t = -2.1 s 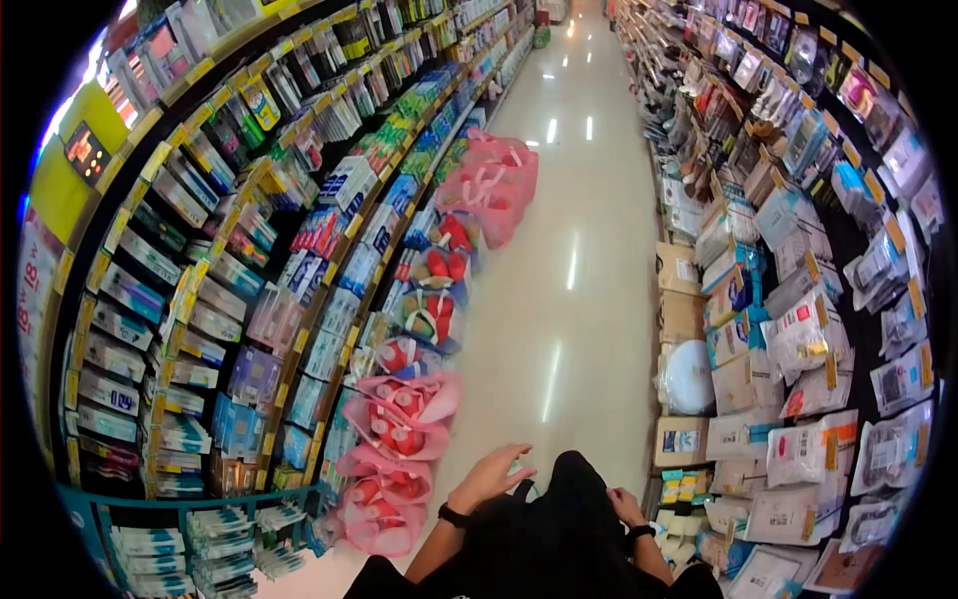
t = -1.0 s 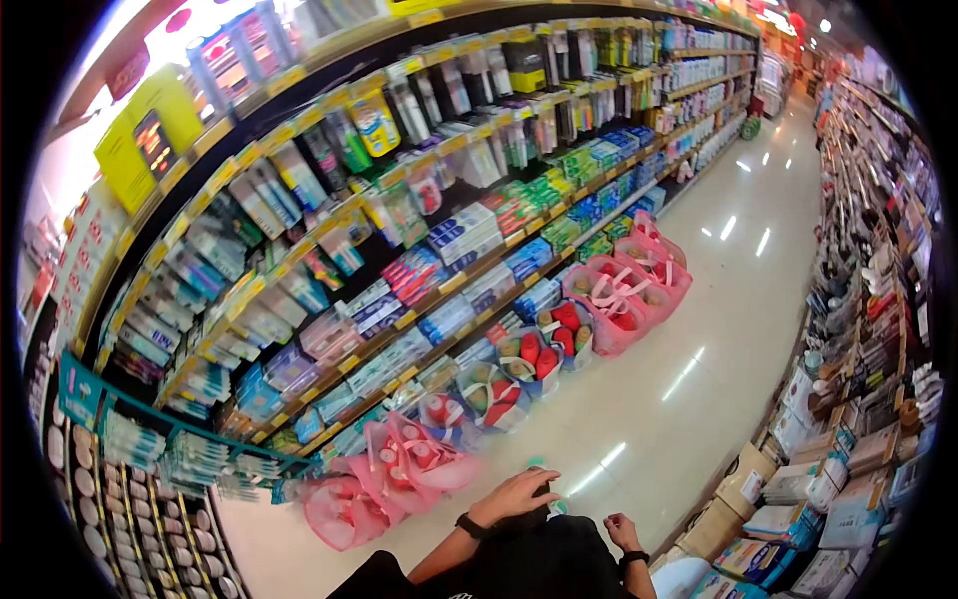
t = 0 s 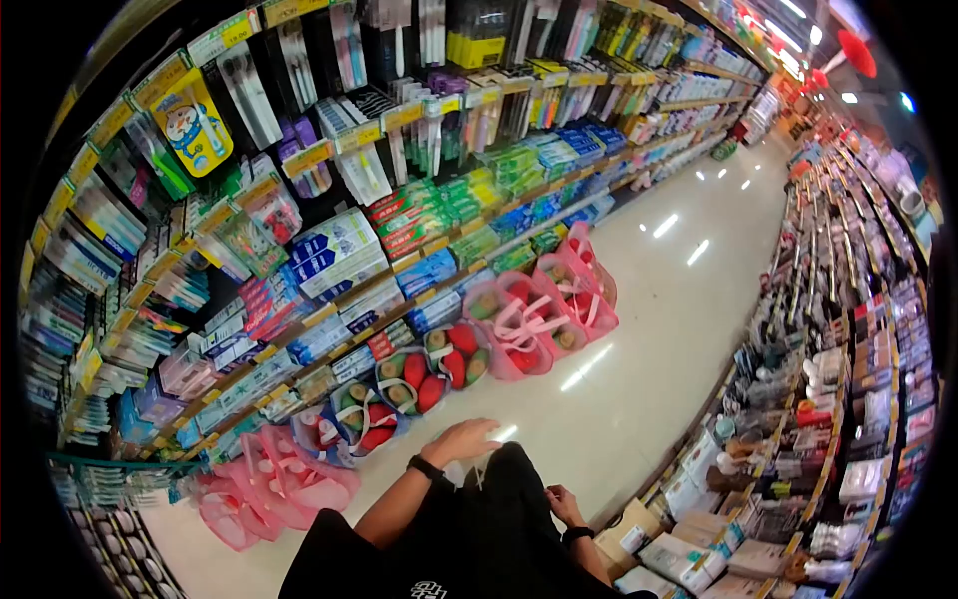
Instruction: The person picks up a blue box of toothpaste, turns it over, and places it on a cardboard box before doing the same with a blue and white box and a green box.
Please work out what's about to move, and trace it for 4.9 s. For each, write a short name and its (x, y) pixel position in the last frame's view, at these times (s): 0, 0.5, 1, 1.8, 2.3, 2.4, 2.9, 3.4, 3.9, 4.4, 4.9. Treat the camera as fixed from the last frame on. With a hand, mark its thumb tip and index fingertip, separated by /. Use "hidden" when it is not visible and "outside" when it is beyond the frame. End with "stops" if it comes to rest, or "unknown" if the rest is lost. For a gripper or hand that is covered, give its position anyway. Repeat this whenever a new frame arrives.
green and yellow Darlie toothpaste box: (455, 186) (455, 186) (455, 186) (460, 197) (449, 205) (447, 206) (447, 194) (479, 277) (536, 435) (542, 507) (486, 575)
left hand: (500, 441)/(497, 422) (463, 340)/(455, 333) (502, 236)/(496, 230) (469, 207)/(457, 199) (471, 207)/(451, 201) (468, 204)/(445, 200) (465, 187)/(439, 184) (492, 265)/(479, 276) (547, 451)/(542, 474) (563, 576)/(577, 583) outside
right hand: (544, 484)/(547, 483) (564, 334)/(561, 331) (509, 209)/(509, 204) (492, 186)/(489, 177) (471, 181)/(463, 174) (472, 182)/(465, 174) (478, 175)/(467, 163) (511, 257)/(491, 249) (564, 422)/(541, 415) (576, 492)/(543, 491) (494, 576)/(457, 586)

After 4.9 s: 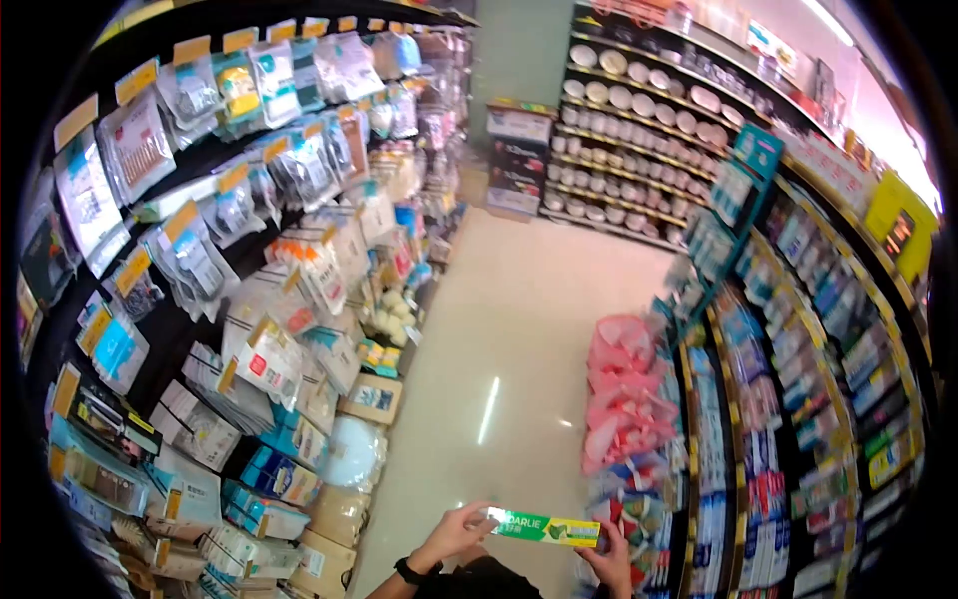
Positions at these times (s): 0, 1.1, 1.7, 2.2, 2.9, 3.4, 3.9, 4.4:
green and yellow Darlie toothpaste box: (543, 529) (558, 341) (547, 255) (553, 240) (562, 187) (568, 169) (571, 154) (562, 140)
left hand: (495, 520)/(493, 503) (526, 330)/(522, 314) (519, 247)/(514, 237) (529, 232)/(524, 224) (547, 187)/(536, 179) (556, 164)/(544, 160) (563, 149)/(553, 142) (558, 140)/(549, 132)
right hand: (577, 546)/(596, 517) (582, 351)/(594, 339) (568, 261)/(577, 250) (571, 245)/(579, 239) (578, 189)/(586, 184) (578, 175)/(588, 167) (580, 159)/(588, 157) (573, 145)/(577, 140)

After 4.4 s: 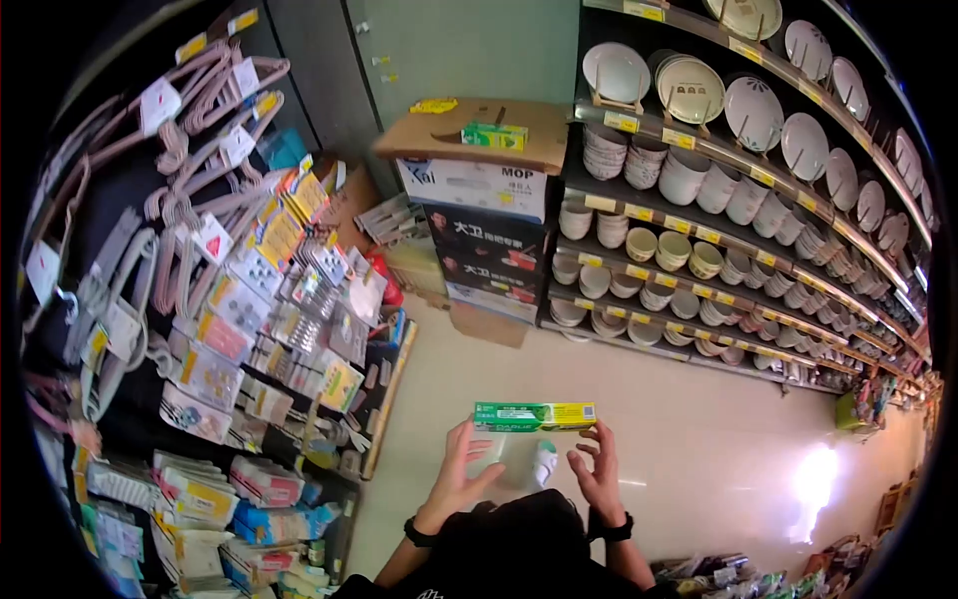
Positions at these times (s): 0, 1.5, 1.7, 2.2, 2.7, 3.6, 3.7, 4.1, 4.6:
green and yellow Darlie toothpaste box: (534, 416) (484, 180) (490, 162) (495, 141) (495, 140) (498, 141) (498, 141) (498, 141) hidden
green and yellow Darlie toothpaste box: (495, 130) (495, 130) (495, 130) (495, 130) (495, 130) (496, 137) (500, 147) (517, 193) (528, 387)
left hand: (501, 466)/(472, 412) (452, 197)/(444, 177) (464, 181)/(453, 160) (471, 150)/(460, 136) (472, 137)/(470, 124) (443, 129)/(475, 127) (444, 135)/(483, 127) (464, 159)/(517, 154) (562, 305)/(582, 314)
right hand: (569, 452)/(593, 416) (514, 208)/(526, 185) (515, 185)/(530, 164) (511, 163)/(532, 144) (519, 143)/(543, 137) (489, 152)/(514, 138) (488, 170)/(507, 154) (494, 233)/(510, 221) (440, 423)/(436, 444)

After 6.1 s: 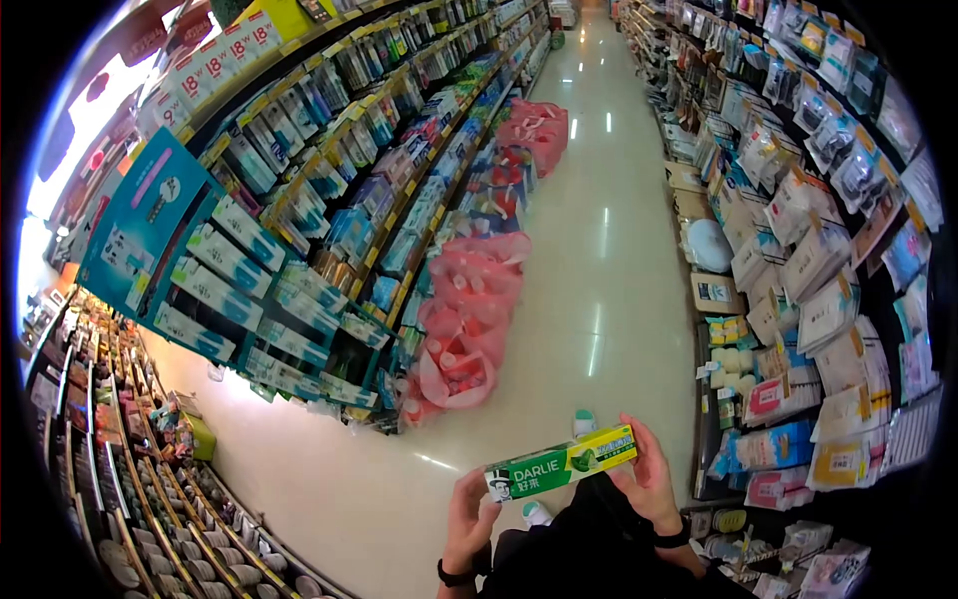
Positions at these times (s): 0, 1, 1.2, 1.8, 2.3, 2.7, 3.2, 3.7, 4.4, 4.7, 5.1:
green and yellow Darlie toothpaste box: (561, 463) (623, 244) (620, 217) (579, 165) (576, 131) (588, 99) (582, 81) (571, 55) stops
left hand: (497, 495)/(481, 462) (574, 250)/(567, 232) (571, 216)/(569, 213) (540, 160)/(546, 176) (547, 135)/(543, 135) (566, 109)/(555, 102) (562, 89)/(555, 78) (557, 60)/(549, 54) (560, 55)/(552, 57) stops
right hand: (615, 465)/(631, 415) (666, 241)/(679, 218) (657, 203)/(665, 194) (607, 139)/(607, 147) (600, 120)/(603, 113) (611, 90)/(621, 81) (604, 80)/(611, 65) (587, 52)/(596, 47) (585, 49)/(586, 45) (591, 48)/(591, 44) (583, 52)/(579, 46)

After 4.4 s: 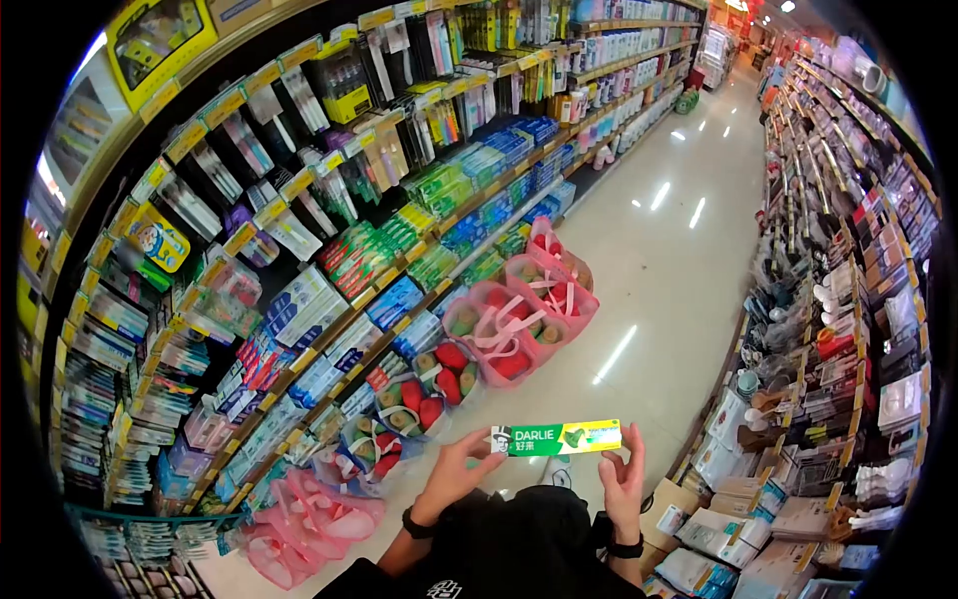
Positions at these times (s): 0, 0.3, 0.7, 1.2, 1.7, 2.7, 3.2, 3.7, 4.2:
green and yellow Darlie toothpaste box: (555, 439) (605, 406) (596, 379) (507, 298) (428, 239) (394, 217) (394, 217) hidden hidden
left hand: (502, 455)/(493, 422) (558, 428)/(547, 392) (554, 404)/(540, 377) (476, 311)/(465, 292) (408, 253)/(399, 243) (397, 239)/(384, 228) (452, 389)/(445, 386) (432, 525)/(419, 525) outside
right hand: (602, 460)/(634, 421) (643, 430)/(670, 390) (630, 390)/(648, 345) (535, 298)/(533, 273) (453, 224)/(444, 214) (421, 211)/(411, 199) (468, 326)/(457, 316) (429, 485)/(420, 486) (433, 576)/(430, 583)

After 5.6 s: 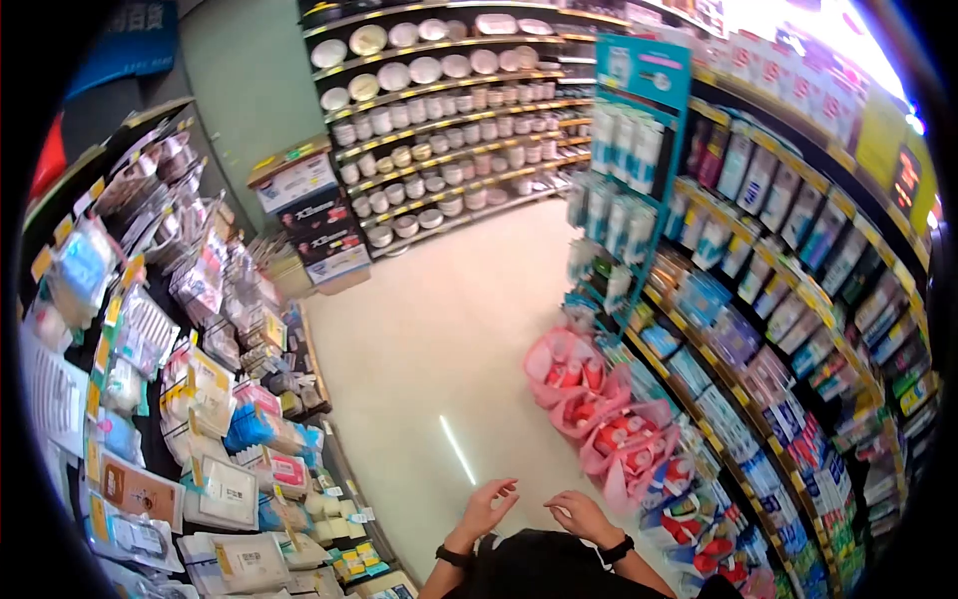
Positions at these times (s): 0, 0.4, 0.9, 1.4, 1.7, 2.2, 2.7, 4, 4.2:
left hand: (516, 493)/(515, 477) (439, 465)/(436, 447) (409, 380)/(409, 368) (380, 323)/(380, 317) (348, 288)/(348, 282) (310, 266)/(310, 263) (310, 235)/(310, 231) (288, 161)/(282, 159) (289, 160)/(283, 159)
right hand: (551, 508)/(546, 503) (470, 474)/(464, 469) (445, 389)/(442, 386) (417, 312)/(415, 310) (383, 295)/(386, 292) (354, 259)/(359, 256) (347, 222)/(351, 219) (308, 149)/(311, 139) (310, 154)/(313, 143)

